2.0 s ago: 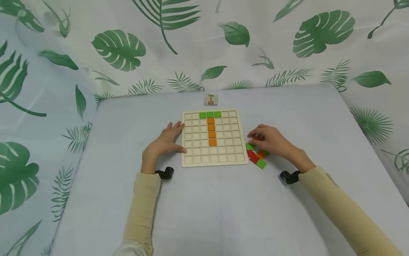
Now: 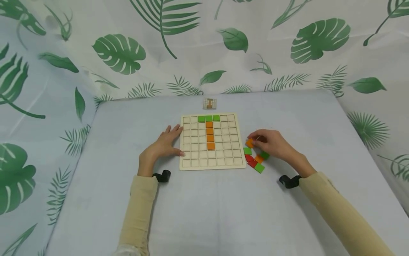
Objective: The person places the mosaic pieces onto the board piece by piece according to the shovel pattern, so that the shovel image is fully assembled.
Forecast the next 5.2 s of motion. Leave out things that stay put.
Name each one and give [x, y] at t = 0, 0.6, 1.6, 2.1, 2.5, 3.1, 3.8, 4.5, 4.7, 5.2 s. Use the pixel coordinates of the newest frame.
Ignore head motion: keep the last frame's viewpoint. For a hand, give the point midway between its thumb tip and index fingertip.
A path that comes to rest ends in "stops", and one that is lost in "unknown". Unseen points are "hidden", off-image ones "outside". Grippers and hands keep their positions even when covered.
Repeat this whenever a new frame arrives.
orange square tile: [250, 143] [242, 141] [227, 142] [221, 144] stops
right hand: [257, 142] [251, 141] [235, 141] [229, 144] [226, 145] [227, 145] [223, 146] [227, 143] [228, 143] [235, 140]

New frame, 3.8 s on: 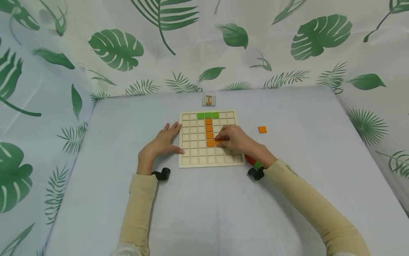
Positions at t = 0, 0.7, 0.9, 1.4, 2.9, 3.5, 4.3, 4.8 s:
orange square tile: [262, 129] [262, 129] [262, 129] [262, 129] [262, 130] [262, 130] [257, 133] [249, 133]
right hand: [222, 144] [226, 141] [228, 140] [235, 138] [268, 130] [268, 131] [263, 130] [256, 131]

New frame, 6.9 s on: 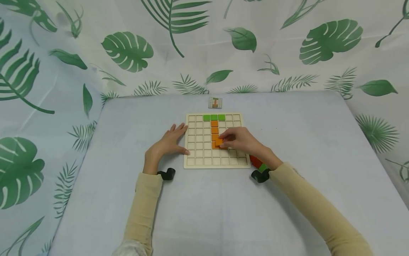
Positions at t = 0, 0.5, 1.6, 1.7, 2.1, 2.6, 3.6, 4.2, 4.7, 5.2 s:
orange square tile: [219, 142] [209, 144] stops
right hand: [226, 143] [216, 145] [214, 145] [215, 146] [220, 144] [236, 145] [262, 148] [264, 150] [265, 153] [268, 151]

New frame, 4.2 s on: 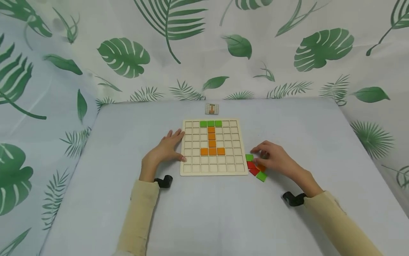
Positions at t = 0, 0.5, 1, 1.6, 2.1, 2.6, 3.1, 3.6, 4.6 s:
orange square tile: [261, 168] [261, 168] [261, 168] [262, 167] [263, 160] [255, 156] [243, 153] [234, 155] [220, 158]
right hand: [261, 155] [262, 159] [265, 157] [268, 168] [270, 159] [263, 154] [251, 153] [242, 155] [227, 158]

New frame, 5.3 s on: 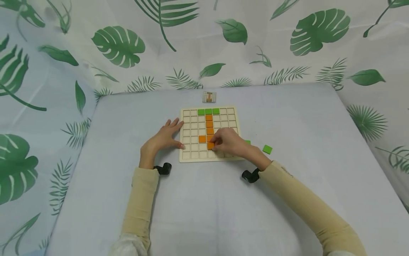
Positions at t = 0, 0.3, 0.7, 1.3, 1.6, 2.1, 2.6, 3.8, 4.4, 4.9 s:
green square tile: [247, 142] [247, 142] [247, 142] [247, 142] [247, 142] [247, 142] [247, 142] [247, 143] [240, 141] [232, 143]
right hand: [218, 147] [218, 147] [219, 147] [220, 147] [228, 144] [245, 144] [262, 143] [255, 141] [248, 139] [240, 144]

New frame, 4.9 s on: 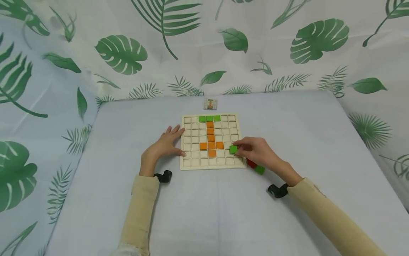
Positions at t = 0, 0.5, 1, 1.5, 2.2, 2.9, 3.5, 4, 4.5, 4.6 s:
green square tile: [233, 149] [226, 153] [222, 153] stops
right hand: [241, 150] [235, 153] [229, 152] stops

